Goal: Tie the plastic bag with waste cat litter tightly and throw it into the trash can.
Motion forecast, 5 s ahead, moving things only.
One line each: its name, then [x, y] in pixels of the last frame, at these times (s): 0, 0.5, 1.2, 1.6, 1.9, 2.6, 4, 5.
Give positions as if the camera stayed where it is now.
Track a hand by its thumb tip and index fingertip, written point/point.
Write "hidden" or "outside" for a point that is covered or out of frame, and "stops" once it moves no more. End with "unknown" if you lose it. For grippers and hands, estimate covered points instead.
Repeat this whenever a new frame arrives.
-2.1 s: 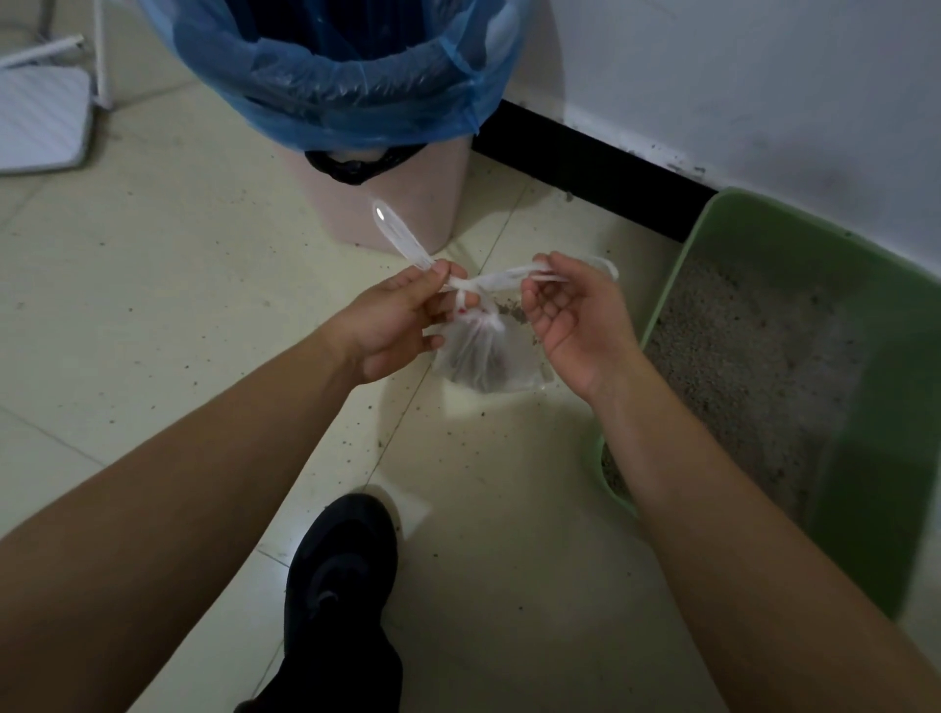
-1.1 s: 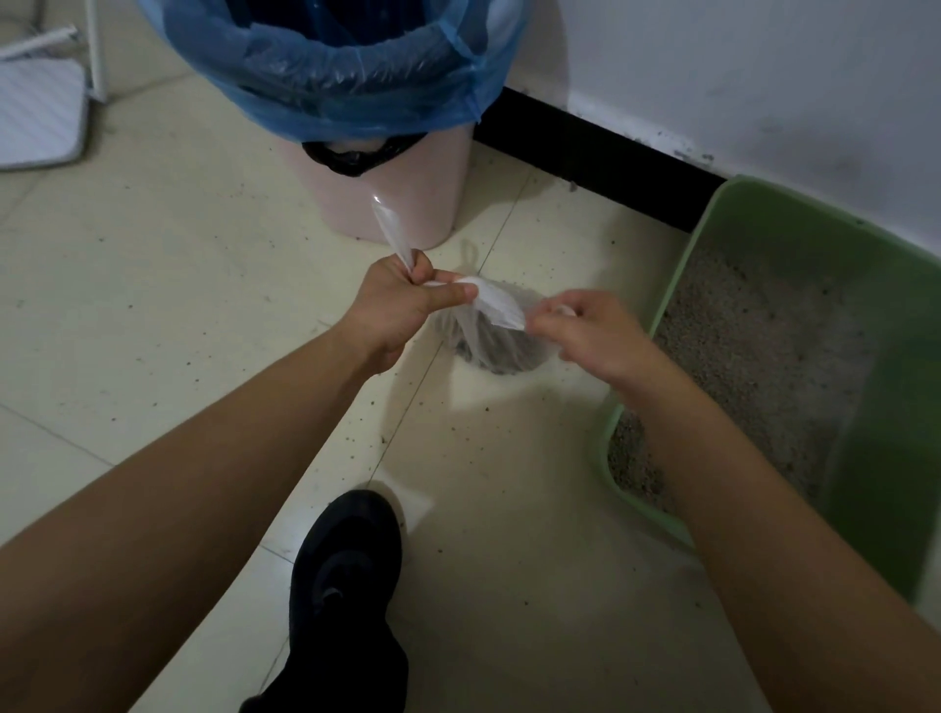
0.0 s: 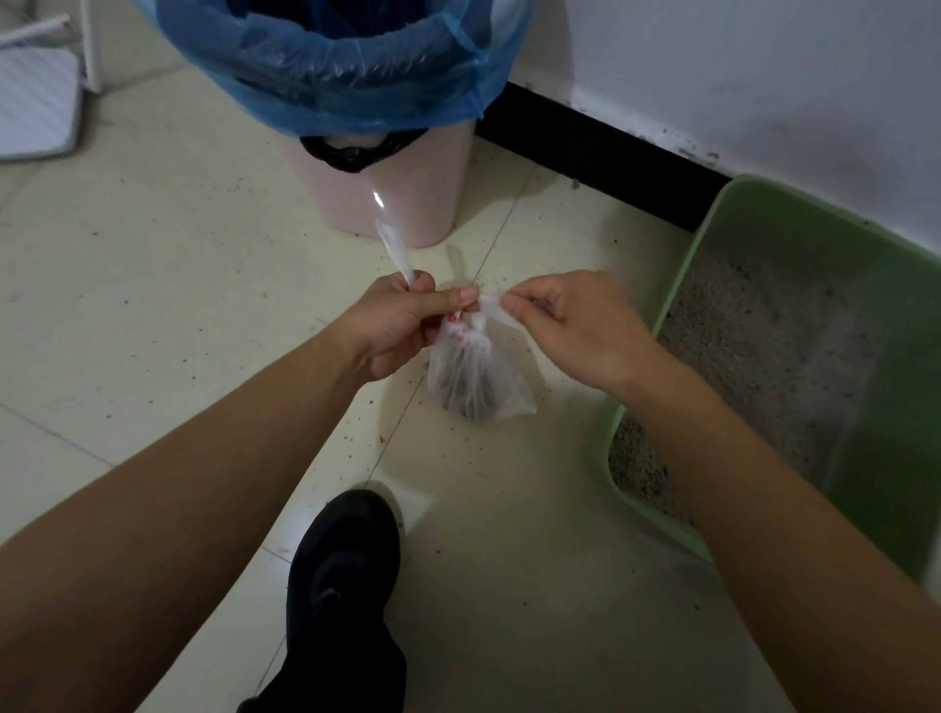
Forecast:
small translucent plastic bag of waste litter: [476, 368] [479, 358] [471, 354] [472, 354] [474, 358] [480, 363] [517, 269] [365, 45]
left hand: [477, 300]/[417, 296] [470, 321]/[420, 292] [434, 300]/[417, 287] [435, 302]/[448, 288] [445, 313]/[433, 296] [452, 319]/[425, 301] [446, 171]/[413, 165] outside
right hand: [509, 292]/[502, 299] [507, 337]/[503, 373] [474, 328]/[471, 319] [476, 324]/[477, 312] [486, 334]/[483, 329] [484, 300]/[484, 291] [558, 220]/[554, 224] outside

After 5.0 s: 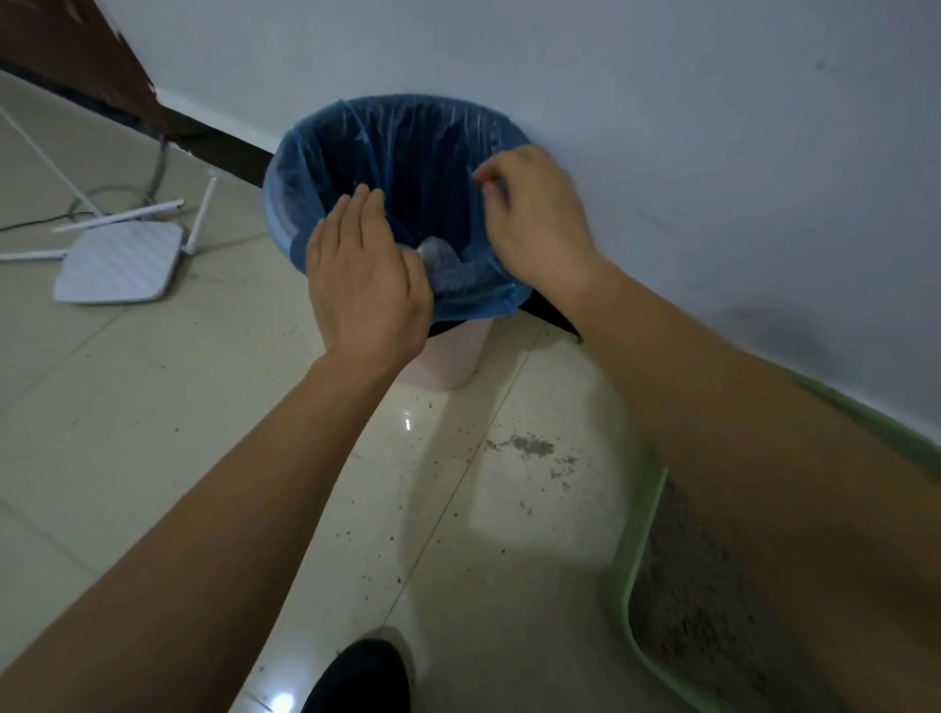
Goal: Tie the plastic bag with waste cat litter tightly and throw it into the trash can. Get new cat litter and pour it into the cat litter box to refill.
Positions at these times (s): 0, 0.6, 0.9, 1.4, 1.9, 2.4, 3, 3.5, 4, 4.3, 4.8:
right hand: [496, 183]/[480, 188] outside unknown

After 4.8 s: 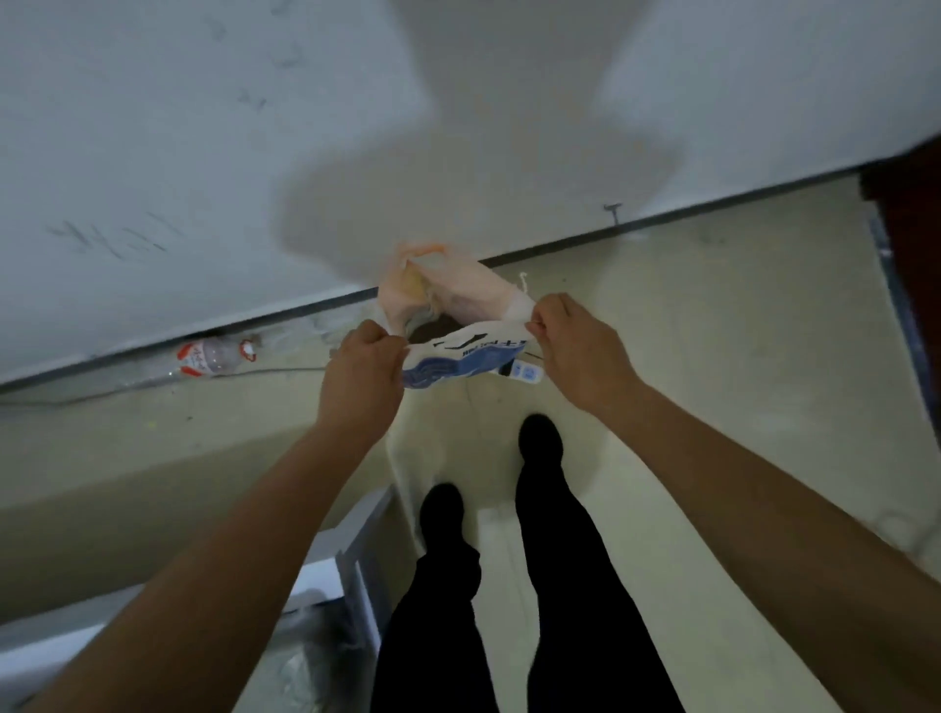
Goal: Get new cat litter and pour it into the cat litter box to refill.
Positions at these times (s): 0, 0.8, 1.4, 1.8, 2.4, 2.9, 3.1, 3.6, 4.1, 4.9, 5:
blue, white and orange cat litter bag: [459, 326] outside outside outside outside outside outside outside outside outside outside

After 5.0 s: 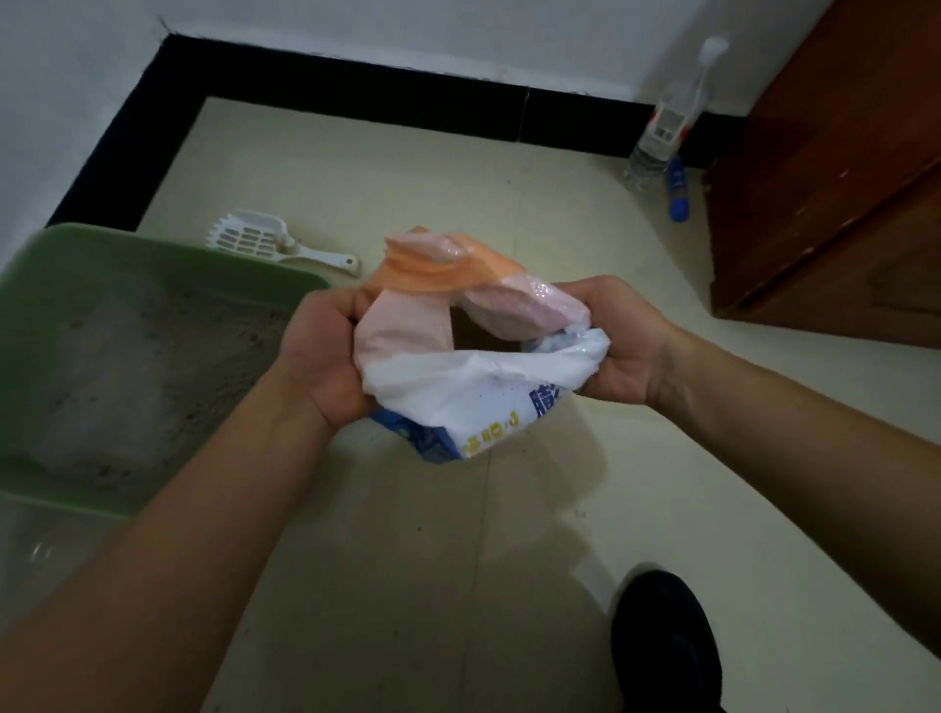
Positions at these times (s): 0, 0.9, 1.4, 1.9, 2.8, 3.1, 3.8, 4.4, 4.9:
blue, white and orange cat litter bag: [473, 353] [470, 373] [473, 377] [476, 369] [483, 389] [473, 399] [469, 395] [470, 395] [450, 363]
left hand: [394, 321]/[384, 297] [398, 300]/[392, 318] [429, 234]/[421, 286] [456, 477]/[480, 410] [463, 366]/[378, 341] [417, 373]/[405, 388] [427, 372]/[444, 369] [449, 385]/[364, 360] [387, 358]/[408, 367]
right hand: [538, 319]/[524, 316] [515, 273]/[505, 288] [562, 266]/[545, 308] [511, 328]/[569, 310] [520, 323]/[510, 358] [499, 327]/[514, 371] [495, 350]/[509, 352] [505, 361]/[515, 392] [473, 302]/[473, 328]

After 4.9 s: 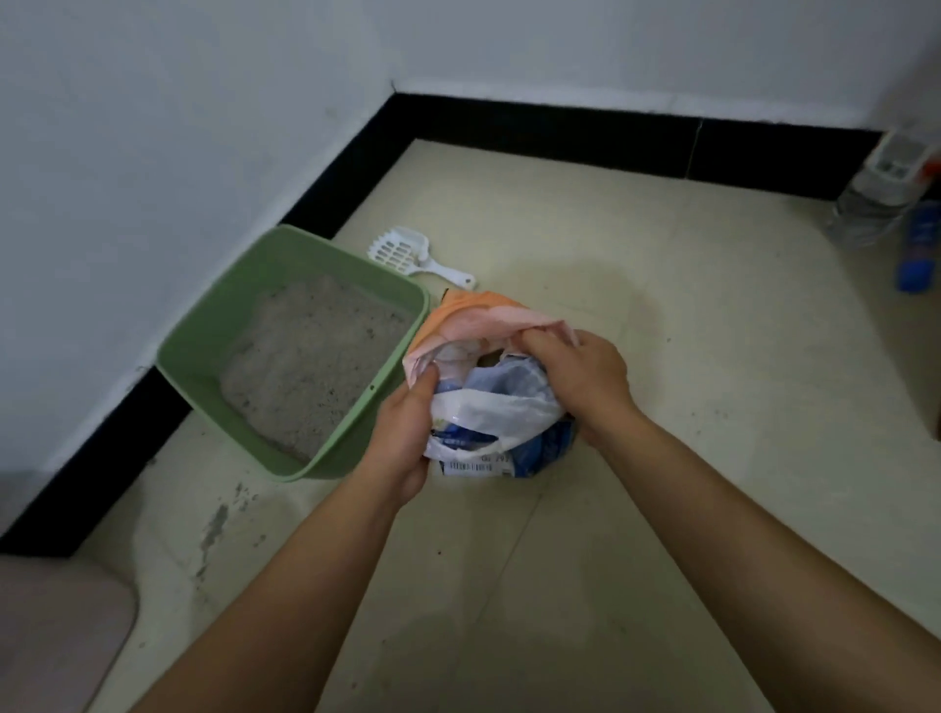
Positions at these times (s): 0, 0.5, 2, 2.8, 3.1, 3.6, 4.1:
blue, white and orange cat litter bag: [493, 390] [393, 267] [278, 294] [282, 288] [278, 290] [257, 290] [270, 276]
left hand: [434, 367]/[459, 384] [299, 302]/[381, 281] [226, 323]/[294, 287] [250, 308]/[298, 283] [271, 304]/[287, 289] [243, 314]/[200, 325] [248, 293]/[286, 275]
right hand: [518, 330]/[530, 361] [393, 189]/[427, 215] [238, 228]/[278, 221] [267, 246]/[267, 216] [220, 267]/[293, 241] [272, 263]/[273, 220] [243, 222]/[246, 191]

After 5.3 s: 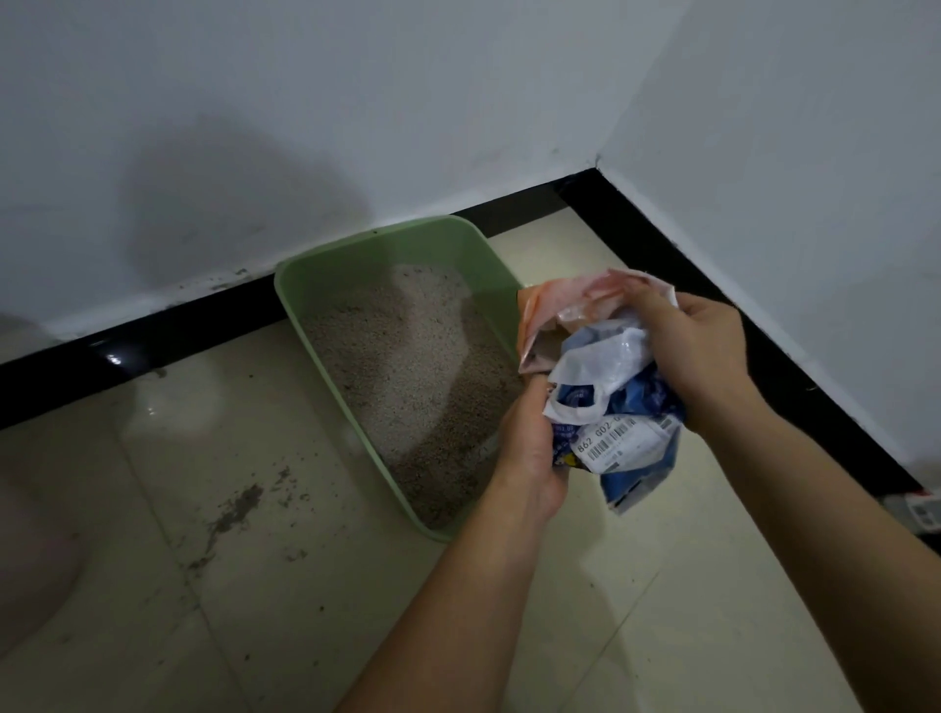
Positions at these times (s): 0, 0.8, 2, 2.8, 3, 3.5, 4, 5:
blue, white and orange cat litter bag: [603, 385] [583, 394] [575, 384] [568, 360] [574, 350] [530, 322] [512, 327] [533, 340]
left hand: [571, 371]/[598, 370] [552, 387]/[565, 378] [533, 369]/[563, 372] [500, 372]/[538, 354] [515, 353]/[539, 343] [474, 335]/[468, 323] [455, 338]/[445, 320] [492, 345]/[481, 336]
right hand: [623, 284]/[620, 323] [595, 303]/[595, 336] [602, 293]/[598, 309] [599, 260]/[592, 272] [610, 247]/[601, 264] [564, 229]/[559, 244] [549, 249]/[563, 256] [572, 246]/[584, 261]

